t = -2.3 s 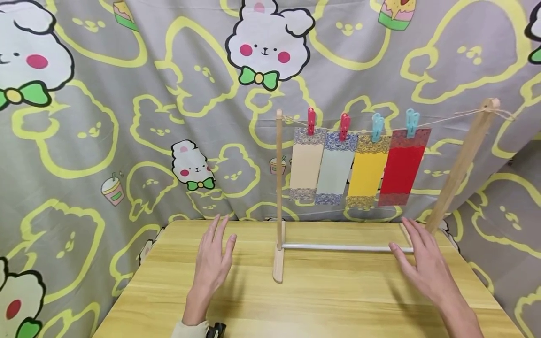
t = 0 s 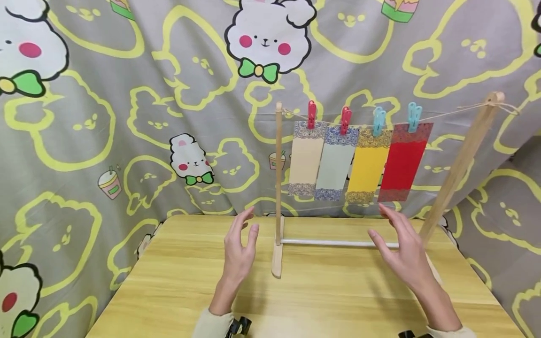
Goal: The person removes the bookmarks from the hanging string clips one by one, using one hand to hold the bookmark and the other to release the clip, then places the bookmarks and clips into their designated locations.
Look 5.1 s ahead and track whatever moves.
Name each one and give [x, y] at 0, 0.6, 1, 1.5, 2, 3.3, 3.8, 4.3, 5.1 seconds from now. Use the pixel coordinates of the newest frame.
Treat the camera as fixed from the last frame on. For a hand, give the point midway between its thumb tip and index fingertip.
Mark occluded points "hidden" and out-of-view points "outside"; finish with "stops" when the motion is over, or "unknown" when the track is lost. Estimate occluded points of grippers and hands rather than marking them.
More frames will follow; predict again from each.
left hand: [255, 218] [264, 211] [269, 207] [275, 203] [282, 199] [301, 197] [299, 199] [293, 200] [293, 199]
right hand: [378, 222] [374, 213] [369, 213] [363, 206] [360, 203] [347, 196] [341, 193] [334, 182] [332, 147]

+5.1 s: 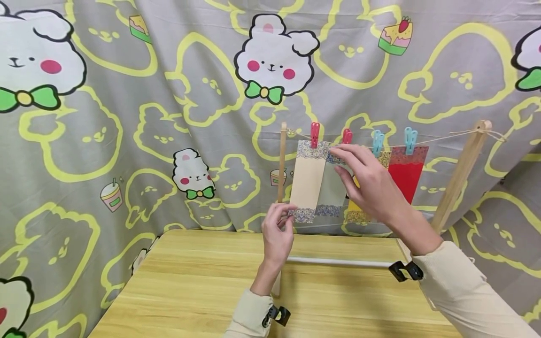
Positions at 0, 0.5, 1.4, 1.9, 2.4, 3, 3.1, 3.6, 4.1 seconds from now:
red clothespin: [314, 135] [314, 135] [314, 135] [315, 137] [315, 139] [315, 139] [316, 137] [319, 126] [326, 128]
right hand: [335, 164] [330, 149] [322, 128] [314, 124] [312, 124] [314, 126] [315, 124] [321, 111] [330, 116]

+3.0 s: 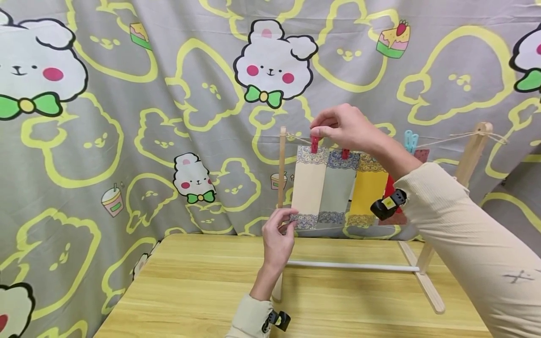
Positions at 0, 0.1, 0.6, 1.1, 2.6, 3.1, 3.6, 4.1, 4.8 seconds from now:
cream bookmark with patterned ends: [309, 188] [308, 188] [305, 189] [299, 192] [276, 205] [268, 213] [255, 219] [242, 222] [235, 222]
red clothespin: [314, 142] [316, 140] [318, 129] [326, 132] [361, 179] [378, 203] [391, 224] [408, 232] [415, 232]
left hand: [297, 219] [296, 219] [294, 219] [289, 223] [271, 235] [262, 244] [251, 247] [236, 248] [228, 248]
right hand: [313, 129] [314, 127] [319, 114] [329, 119] [376, 173] [395, 201] [409, 222] [427, 231] [433, 230]

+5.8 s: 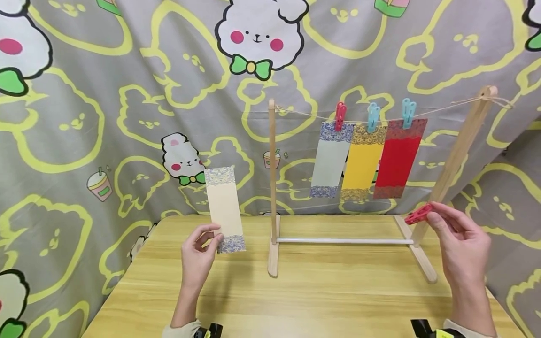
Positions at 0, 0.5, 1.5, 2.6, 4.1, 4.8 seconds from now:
cream bookmark with patterned ends: [225, 209] [221, 210] [229, 218] [232, 222] [232, 225] [234, 227]
red clothespin: [419, 214] [417, 217] [413, 224] [407, 229] [396, 242] [395, 245]
left hand: [219, 234] [216, 231] [222, 236] [224, 239] [224, 243] [226, 244]
right hand: [436, 212] [433, 213] [424, 216] [416, 222] [400, 233] [397, 236]

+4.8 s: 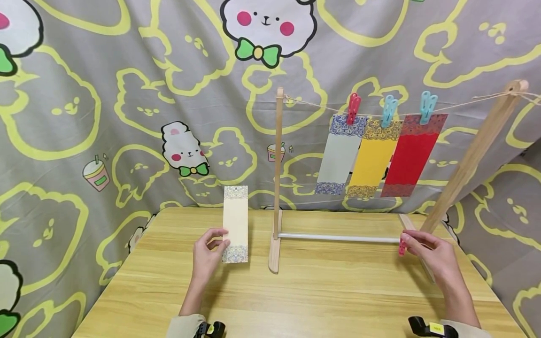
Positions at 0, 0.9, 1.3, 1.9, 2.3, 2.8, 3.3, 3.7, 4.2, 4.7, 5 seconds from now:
cream bookmark with patterned ends: [236, 223] [239, 230] [241, 234] [243, 242] [245, 243] [248, 247] [248, 249] stops
red clothespin: [402, 246] [399, 253] [399, 260] [399, 264] [400, 266] [400, 267] [400, 269] [400, 270] [400, 270] [399, 268] [399, 266]
left hand: [227, 239] [230, 244] [232, 247] [235, 254] [237, 257] [239, 259] [240, 261] [241, 262] [241, 265] [241, 261] [239, 257]
right hand: [405, 237] [402, 244] [401, 249] [400, 254] [399, 257] [397, 258] [396, 259] [395, 260] [395, 259] [397, 255] [399, 253]

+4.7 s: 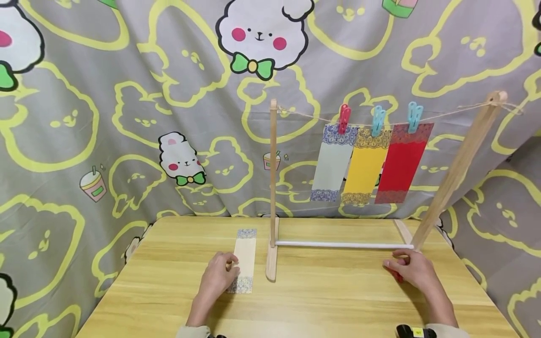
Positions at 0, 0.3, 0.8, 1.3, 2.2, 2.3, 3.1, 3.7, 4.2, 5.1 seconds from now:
left hand: [238, 269] [236, 265] [235, 257] [236, 252] [237, 247] [237, 246] [239, 241] [245, 235] [252, 231] [264, 222]
right hand: [392, 260] [395, 258] [399, 250] [400, 245] [402, 240] [402, 239] [406, 231] [408, 225] [410, 220] [404, 216]

